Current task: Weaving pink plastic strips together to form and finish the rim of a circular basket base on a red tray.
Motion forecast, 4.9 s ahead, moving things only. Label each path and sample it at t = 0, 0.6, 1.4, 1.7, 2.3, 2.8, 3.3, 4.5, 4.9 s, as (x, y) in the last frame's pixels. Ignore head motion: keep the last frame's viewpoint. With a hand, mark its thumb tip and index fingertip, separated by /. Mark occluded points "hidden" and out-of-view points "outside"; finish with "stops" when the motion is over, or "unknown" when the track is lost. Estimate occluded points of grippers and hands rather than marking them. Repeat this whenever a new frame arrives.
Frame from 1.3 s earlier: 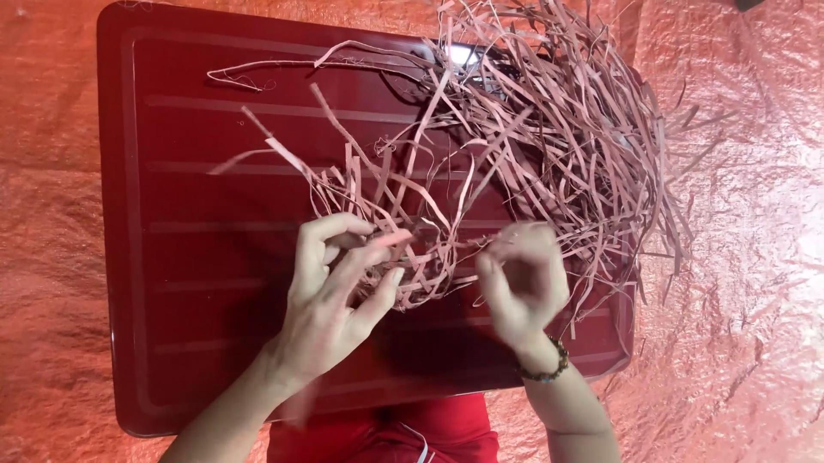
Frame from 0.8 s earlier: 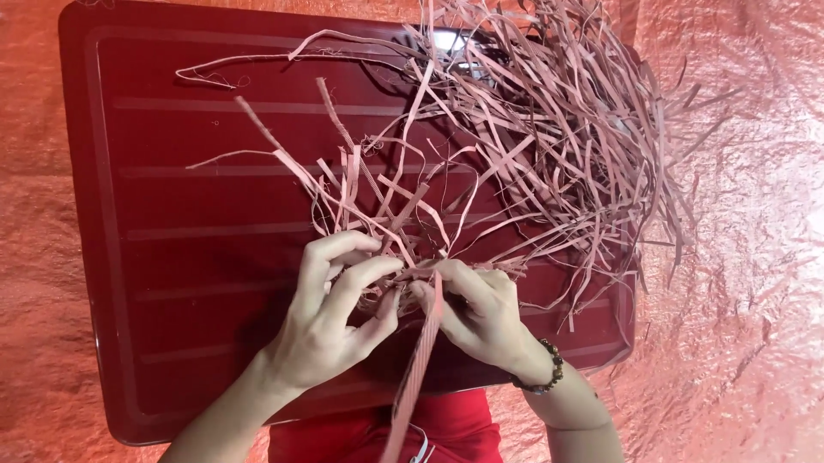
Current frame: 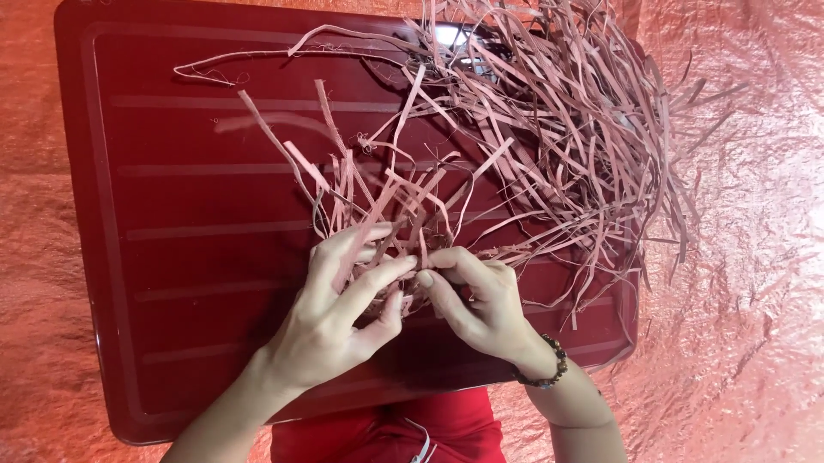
pink woven basket with loose strip ends: (384, 260) (388, 259) (381, 253) (388, 253) (385, 242) (378, 240) (384, 240) (365, 277) (384, 273)
left hand: (398, 286)/(410, 264) (402, 293)/(410, 259) (397, 279)/(412, 255) (406, 279)/(396, 263) (416, 282)/(422, 260) (397, 277)/(376, 261) (409, 290)/(369, 249) (224, 202)/(320, 174) (308, 254)/(335, 206)
right hand: (423, 277)/(423, 269) (427, 276)/(422, 267) (423, 278)/(418, 273) (427, 274)/(429, 275) (432, 267)/(422, 256) (417, 279)/(410, 269) (432, 268)/(424, 262) (461, 289)/(427, 272) (433, 321)/(456, 280)

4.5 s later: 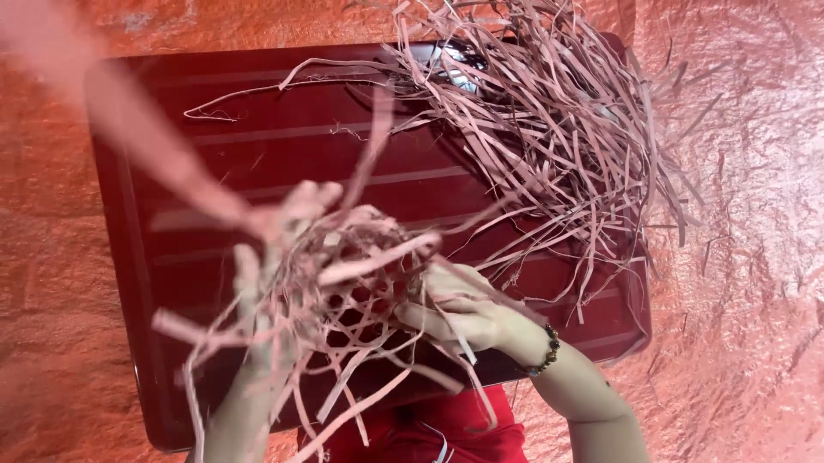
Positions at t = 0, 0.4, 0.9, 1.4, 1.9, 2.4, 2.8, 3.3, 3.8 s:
pink woven basket with loose strip ends: (358, 283) (375, 278) (387, 275) (382, 268) (386, 292) (399, 298) (390, 293) (398, 296) (390, 280)
left hand: (223, 224)/(306, 192) (302, 264)/(328, 220) (335, 330)/(317, 301) (346, 305)/(320, 258) (298, 295)/(347, 247) (310, 306)/(357, 265) (309, 317)/(348, 253) (306, 322)/(359, 270) (326, 257)/(353, 243)
right hand: (455, 289)/(422, 275) (425, 320)/(442, 279) (419, 314)/(441, 213) (432, 236)/(412, 196) (435, 292)/(418, 228) (444, 237)/(412, 208) (478, 288)/(422, 212) (489, 294)/(425, 229) (400, 283)/(400, 204)

